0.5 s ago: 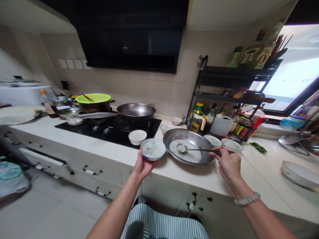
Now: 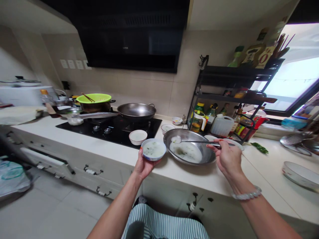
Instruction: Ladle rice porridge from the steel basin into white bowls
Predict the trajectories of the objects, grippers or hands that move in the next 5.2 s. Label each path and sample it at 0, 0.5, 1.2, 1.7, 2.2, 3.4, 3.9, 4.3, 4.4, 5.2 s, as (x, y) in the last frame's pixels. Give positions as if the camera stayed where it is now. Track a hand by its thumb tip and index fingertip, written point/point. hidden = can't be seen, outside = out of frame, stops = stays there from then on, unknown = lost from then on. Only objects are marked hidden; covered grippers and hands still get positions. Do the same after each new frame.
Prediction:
steel ladle: (199, 141) (180, 145) (205, 150) (203, 152) (204, 151) (198, 142) (179, 145) (190, 144) (198, 143) (201, 153)
left hand: (144, 146)/(150, 143) (144, 146)/(150, 143) (144, 146)/(150, 143) (143, 146)/(150, 143) (143, 146)/(150, 143) (144, 146)/(150, 143) (144, 146)/(150, 143) (145, 147)/(150, 144) (145, 148)/(149, 144) (145, 154)/(146, 151)
right hand: (217, 139)/(217, 141) (194, 148)/(189, 147) (216, 146)/(213, 148) (219, 148)/(217, 151) (220, 149)/(218, 150) (216, 139)/(215, 141) (192, 150)/(188, 149) (208, 146)/(203, 145) (217, 145)/(211, 144) (212, 150)/(210, 151)

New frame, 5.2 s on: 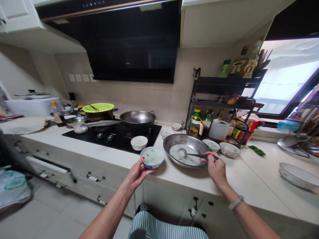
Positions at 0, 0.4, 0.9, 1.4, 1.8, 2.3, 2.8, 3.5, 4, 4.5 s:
steel ladle: (197, 155) (198, 154) (199, 153) (200, 154) (200, 151) (192, 142) (176, 146) (201, 150) (200, 154) (200, 153)
left hand: (145, 158)/(147, 155) (146, 160)/(147, 156) (145, 160)/(145, 158) (145, 160)/(143, 161) (148, 160)/(146, 158) (149, 157)/(147, 155) stops
right hand: (207, 152)/(206, 154) (214, 151)/(213, 153) (215, 150)/(214, 151) (214, 149)/(214, 152) (215, 147)/(215, 149) (207, 138)/(207, 140) (190, 144)/(187, 145) (209, 148)/(208, 149) (214, 150)/(213, 152) (214, 148)/(214, 151)

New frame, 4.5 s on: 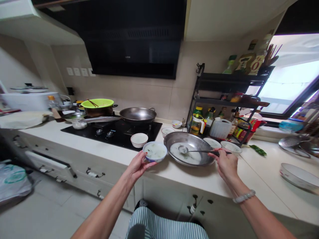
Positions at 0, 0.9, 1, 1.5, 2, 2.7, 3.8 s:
steel ladle: (202, 151) (182, 144) (178, 146) (187, 150) (208, 155) (216, 164) (217, 169)
blue-and-white bowl: (155, 152) (154, 154) (154, 155) (155, 155) (156, 150) (156, 145) (156, 142)
left hand: (148, 153)/(147, 151) (149, 156)/(147, 152) (149, 156)/(147, 152) (150, 157)/(147, 154) (152, 153)/(149, 149) (156, 148)/(153, 145) (177, 150)/(176, 151)
right hand: (217, 147)/(216, 150) (197, 140)/(193, 142) (193, 145)/(188, 145) (203, 151)/(200, 150) (230, 160)/(230, 162) (237, 170)/(237, 170) (237, 178)/(234, 178)

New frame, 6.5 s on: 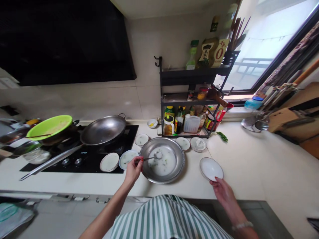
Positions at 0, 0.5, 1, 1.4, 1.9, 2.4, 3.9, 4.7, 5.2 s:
steel ladle: (149, 158) (153, 153) (152, 157) (153, 155) (156, 154) (169, 156) (156, 156) (155, 157) (154, 155)
white bowl with dark rim: (211, 169) (202, 174) (200, 173) (198, 173) (199, 172) (197, 167) (197, 163) (198, 164) hidden
left hand: (145, 159)/(143, 158) (151, 156)/(151, 154) (144, 156)/(146, 155) (143, 155)/(146, 154) (146, 153)/(148, 152) (160, 153)/(162, 152) (154, 162)/(155, 158) (145, 157)/(148, 155) (144, 154)/(146, 153)
right hand: (214, 177)/(217, 176) (206, 181)/(208, 181) (205, 180)/(206, 179) (203, 179)/(204, 178) (204, 178)/(205, 178) (202, 172)/(202, 172) (202, 168)/(203, 168) (203, 169)/(204, 170) unknown

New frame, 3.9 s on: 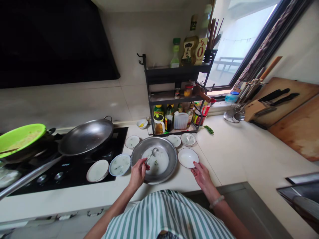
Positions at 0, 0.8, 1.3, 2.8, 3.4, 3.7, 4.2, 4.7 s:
steel ladle: (149, 157) (148, 158) (146, 156) (168, 156) (144, 154) stops
left hand: (146, 163)/(148, 160) (137, 159)/(140, 157) (136, 157)/(138, 156) (157, 157)/(161, 155) (142, 160)/(143, 156) (140, 157)/(142, 156) (135, 158)/(137, 156) (134, 157)/(137, 155)

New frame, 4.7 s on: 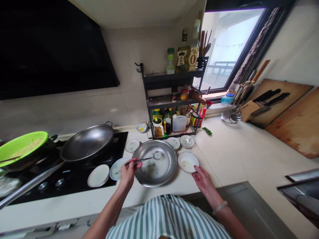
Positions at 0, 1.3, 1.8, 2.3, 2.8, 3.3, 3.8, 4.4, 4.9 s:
steel ladle: (145, 159) (171, 165) (150, 155) (147, 161) (147, 160) (147, 159) (146, 157) (158, 156) (166, 161)
left hand: (134, 160)/(137, 158) (163, 175)/(172, 169) (142, 156)/(144, 155) (141, 163)/(143, 161) (137, 161)/(140, 159) (136, 160)/(139, 159) (135, 157)/(138, 155) (148, 153)/(151, 152) (159, 168)/(166, 164)

